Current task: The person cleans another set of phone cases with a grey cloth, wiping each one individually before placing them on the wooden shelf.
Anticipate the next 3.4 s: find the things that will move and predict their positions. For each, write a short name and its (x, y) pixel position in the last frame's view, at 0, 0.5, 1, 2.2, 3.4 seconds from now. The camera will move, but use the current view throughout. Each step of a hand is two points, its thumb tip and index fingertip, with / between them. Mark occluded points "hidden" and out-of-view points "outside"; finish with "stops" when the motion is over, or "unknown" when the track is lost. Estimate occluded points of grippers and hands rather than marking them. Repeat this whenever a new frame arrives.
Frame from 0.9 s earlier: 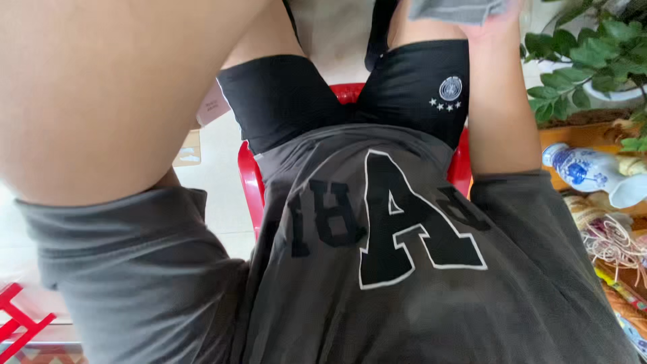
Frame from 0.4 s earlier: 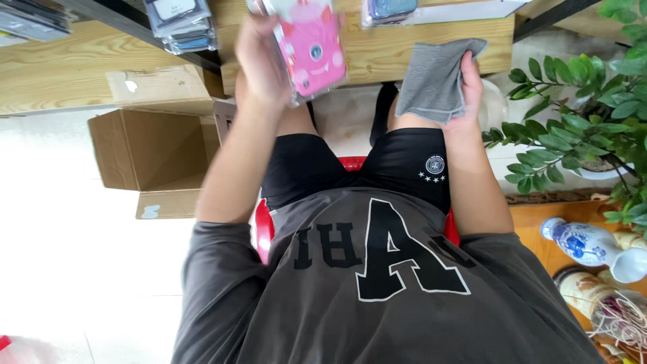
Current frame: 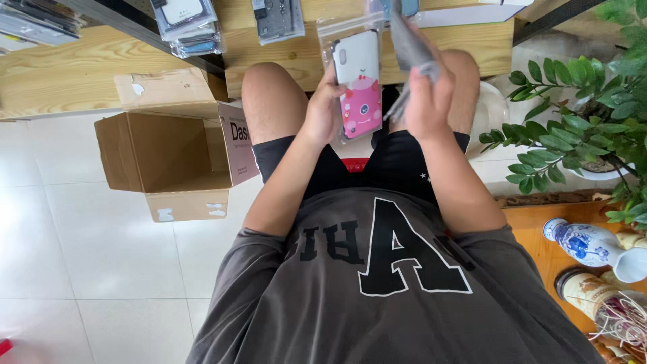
pink and white phone case in clear bag: (357, 81) (339, 62) (336, 92) (346, 50) outside
grey cloth: (410, 56) (350, 115) (396, 119) (348, 99) (353, 140)
left hand: (344, 93)/(351, 52) (316, 68)/(336, 43) (308, 102)/(320, 49) (304, 105)/(343, 76) outside
right hand: (417, 71)/(412, 69) (342, 146)/(323, 126) (415, 114)/(409, 106) (330, 147)/(319, 113) (356, 133)/(359, 145)

